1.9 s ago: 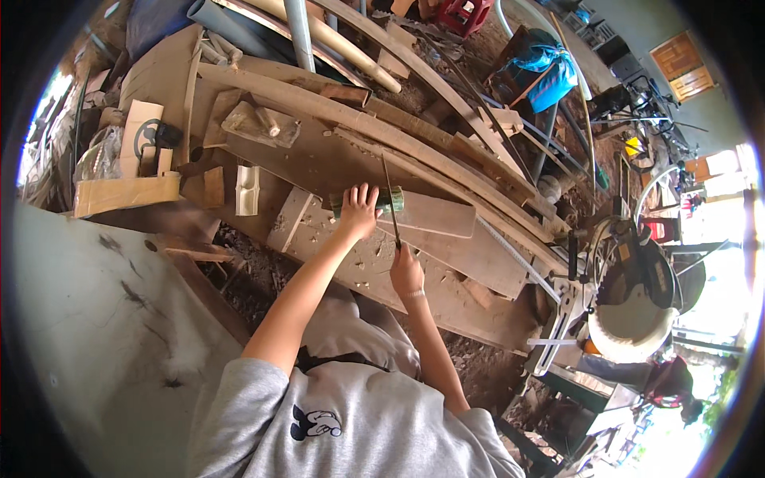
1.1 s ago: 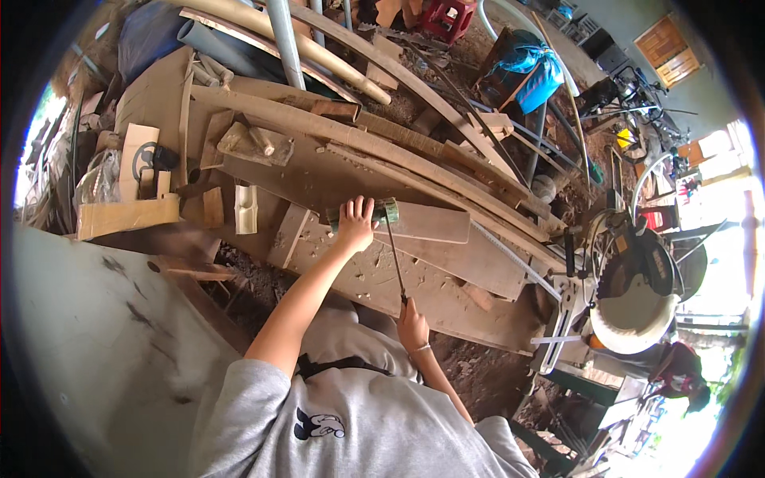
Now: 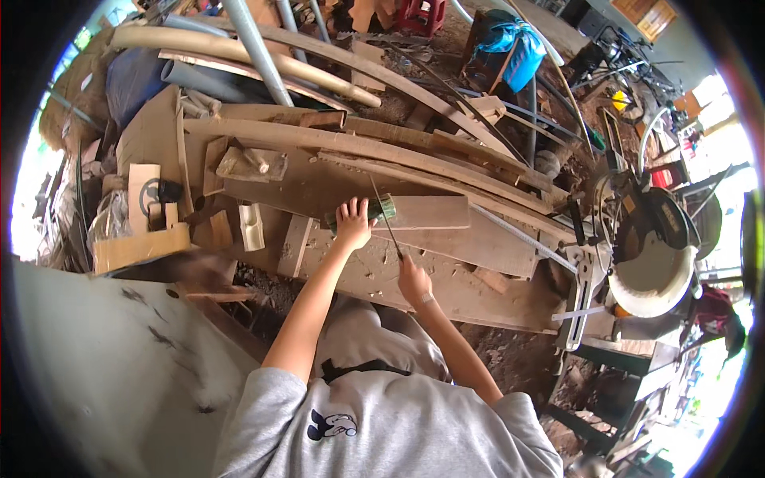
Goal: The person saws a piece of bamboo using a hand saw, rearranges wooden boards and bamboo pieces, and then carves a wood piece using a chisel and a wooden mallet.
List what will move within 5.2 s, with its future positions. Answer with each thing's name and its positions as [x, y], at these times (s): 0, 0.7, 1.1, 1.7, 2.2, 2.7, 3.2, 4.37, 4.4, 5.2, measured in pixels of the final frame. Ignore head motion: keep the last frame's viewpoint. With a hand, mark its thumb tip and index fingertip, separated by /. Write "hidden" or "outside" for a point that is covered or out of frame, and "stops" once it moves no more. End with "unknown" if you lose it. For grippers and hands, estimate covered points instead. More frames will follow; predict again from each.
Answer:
hand saw with black handle: [388, 225] [384, 212] [387, 221] [387, 205] [443, 275] [387, 231] [381, 259] [414, 273] [414, 275] [421, 304]
green split bamboo piece: [363, 213] [366, 211] [363, 212] [369, 211] [369, 214] [347, 219] [339, 223] [359, 191] [357, 187] [404, 110]
left hand: [375, 220]/[365, 197] [375, 219]/[365, 197] [376, 220]/[365, 198] [380, 220]/[370, 198] [354, 229]/[365, 202] [338, 230]/[345, 214] [329, 233]/[338, 212] [352, 192]/[361, 195] [353, 184]/[364, 192] [402, 108]/[404, 108]
right hand: [399, 264]/[404, 257] [394, 247]/[398, 239] [400, 264]/[404, 260] [398, 251]/[403, 243] [447, 321]/[451, 319] [414, 285]/[403, 296] [401, 286]/[393, 299] [426, 315]/[420, 324] [426, 320]/[421, 329] [445, 347]/[447, 345]

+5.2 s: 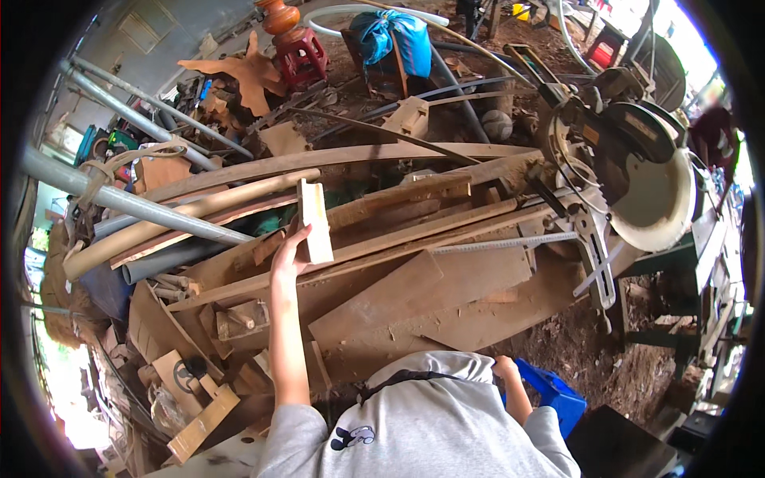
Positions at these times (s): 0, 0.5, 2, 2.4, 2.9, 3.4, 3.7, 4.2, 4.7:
green split bamboo piece: [314, 222] [329, 209] hidden hidden hidden hidden hidden hidden hidden
long yellowish wooden mallet stick: [362, 208] [362, 208] [378, 171] [356, 190] [380, 196] [380, 204] [386, 203] [385, 205] [360, 205]
left hand: [309, 227]/[315, 215] [342, 217]/[329, 202] [375, 174]/[389, 192] [360, 204]/[346, 197] [349, 213]/[350, 191] [349, 224]/[350, 203] [355, 221]/[359, 200] [358, 223]/[358, 199] [424, 213]/[424, 175]
right hand: [491, 367]/[493, 362] [496, 358]/[499, 355] [483, 355]/[486, 350] [484, 354]/[483, 348] [484, 359]/[482, 352] [488, 361]/[487, 353] [483, 358]/[487, 351] stops

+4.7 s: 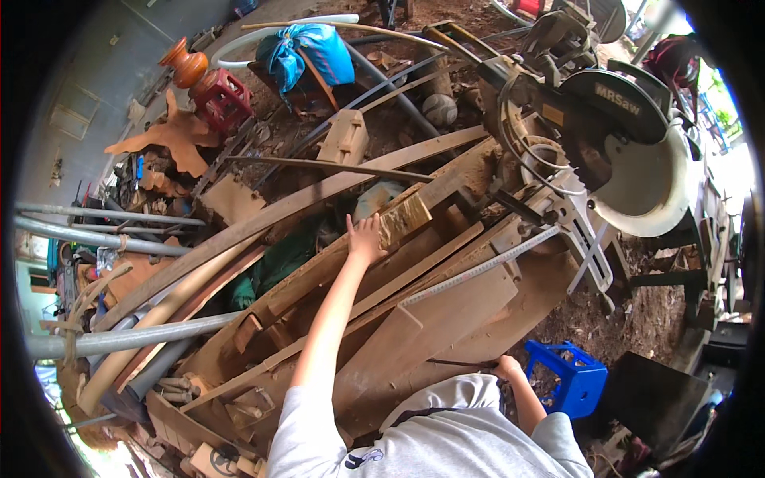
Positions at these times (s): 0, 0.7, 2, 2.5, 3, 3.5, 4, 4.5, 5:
hand saw with black handle: [464, 363] hidden [353, 349] [401, 361] [474, 309] [455, 302] [480, 278] [501, 256] [529, 237]
flat brown wooden board: [377, 356] [377, 356] [360, 362] [410, 374] [455, 315] [428, 292] [402, 260] [420, 150] [429, 194]
short rough scarred wood block: [399, 222] [225, 418] [300, 463] [301, 430] [350, 376] [343, 383] stops
left hand: [385, 252]/[373, 212] [272, 398]/[215, 390] [321, 468]/[314, 458] [324, 436]/[302, 433] [354, 388]/[328, 368] [392, 361]/[371, 341] [431, 288]/[416, 268] [419, 178]/[394, 141] [429, 207]/[424, 178]
right hand: [488, 371]/[492, 361] [534, 353]/[537, 346] [402, 349]/[364, 325] [453, 376]/[441, 340] [506, 361]/[514, 320] [453, 332]/[456, 328] [460, 304]/[453, 300] [491, 303]/[488, 309] [515, 284]/[513, 292]

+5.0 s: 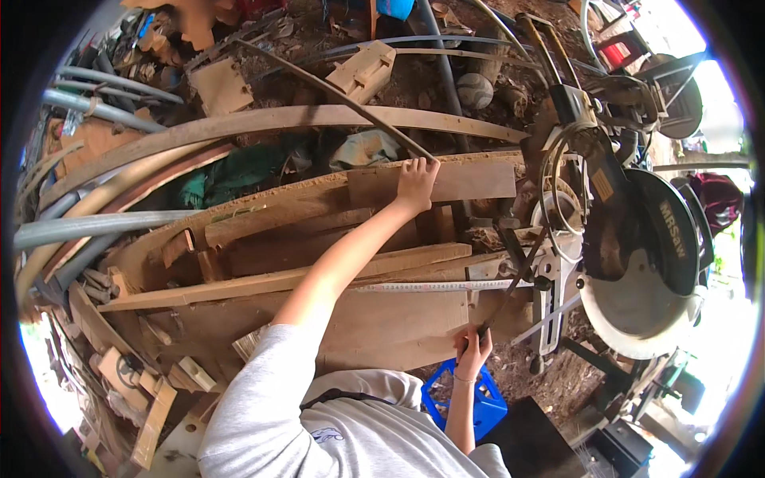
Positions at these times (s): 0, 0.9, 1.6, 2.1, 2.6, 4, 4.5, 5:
hand saw with black handle: [512, 287] [473, 330] [318, 390] [287, 406] [218, 399] [277, 419] [276, 414] [271, 406]
flat brown wooden board: [433, 182] [422, 194] [413, 195] stops
short rough scarred wood block: [251, 344] [251, 344] [251, 344] [259, 347] [230, 351] stops
chisel with wooden handle: hidden hidden [157, 333] [157, 333] [157, 333] [170, 386] [180, 387] [188, 367]
left hand: [425, 193]/[437, 163] [382, 212]/[370, 177] [290, 396]/[275, 384] [264, 348]/[236, 329] [242, 352]/[217, 334] [130, 376]/[140, 377] [144, 381]/[156, 382] [152, 361]/[162, 361]
right hand: [474, 324]/[468, 330] [457, 332]/[452, 337] [380, 380]/[390, 370] [354, 403]/[362, 395] [283, 407]/[291, 401] [331, 408]/[341, 403] [332, 399]/[338, 392] [326, 395]/[333, 388]

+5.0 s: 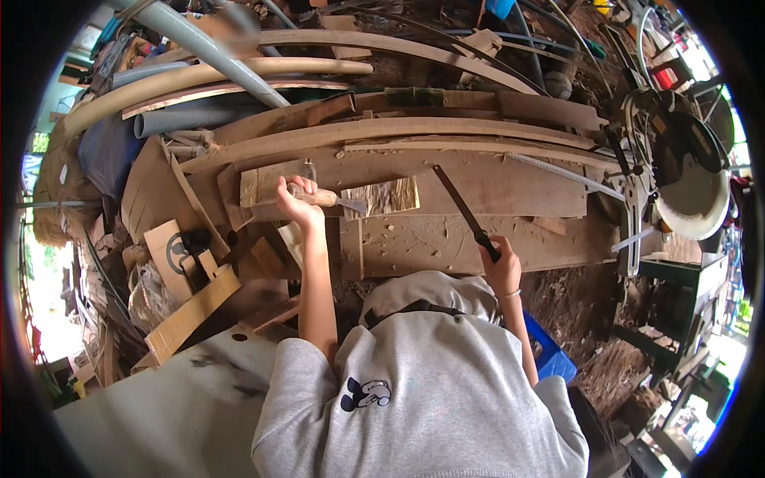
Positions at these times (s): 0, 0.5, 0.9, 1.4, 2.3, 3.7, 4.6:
hand saw with black handle: [465, 212] [468, 197] [508, 168] [499, 187] [511, 188] stops
long yellowish wooden mallet stick: hidden hidden hidden hidden hidden [476, 117] [440, 136]
short rough scarred wood block: [380, 198] [380, 198] [380, 198] [380, 198] [417, 165] [422, 181] [422, 179]
chisel with wooden handle: [325, 198] [321, 210] [325, 243] [337, 260] hidden hidden hidden
left hand: [277, 180]/[292, 184] [266, 197]/[286, 203] [266, 239]/[285, 242] [280, 268]/[296, 264] [349, 242]/[337, 245] [389, 214]/[390, 184] [395, 214]/[394, 185]
right hand: [484, 250]/[493, 241] [501, 230]/[506, 219] [540, 206]/[545, 197] [531, 195]/[537, 170] [464, 198]/[448, 176] [509, 122]/[507, 116] [471, 144]/[466, 129]

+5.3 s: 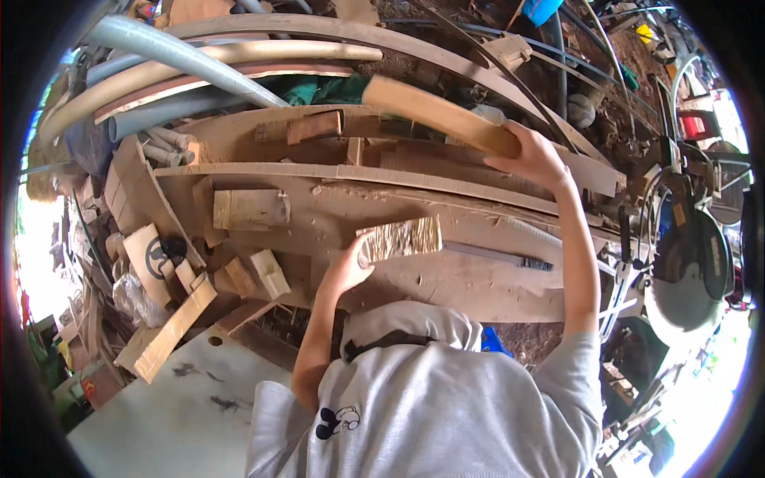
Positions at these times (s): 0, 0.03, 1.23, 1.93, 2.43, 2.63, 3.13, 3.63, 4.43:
long yellowish wooden mallet stick: [445, 117] [443, 114] [486, 317] [475, 330] [473, 331] [471, 328] [573, 350] [426, 311] [437, 307]
short rough scarred wood block: [400, 238] [397, 240] [409, 265] stops
chisel with wooden handle: hidden hidden [346, 253] [361, 271] [369, 265] [359, 261] [371, 244] [374, 246] [379, 250]
left hand: [368, 266]/[369, 233] [367, 267]/[367, 233] [302, 225]/[311, 236] [333, 249]/[338, 260] [354, 234]/[354, 248] [364, 238]/[359, 247] [389, 231]/[384, 243] [394, 232]/[388, 243] [395, 235]/[389, 246]
right hand: [488, 166]/[498, 137] [493, 170]/[503, 137] [502, 345]/[515, 332] [483, 347]/[499, 335] [484, 349]/[495, 334] [482, 351]/[495, 337] [473, 339]/[495, 330] [477, 293]/[478, 290] [477, 316]/[496, 303]

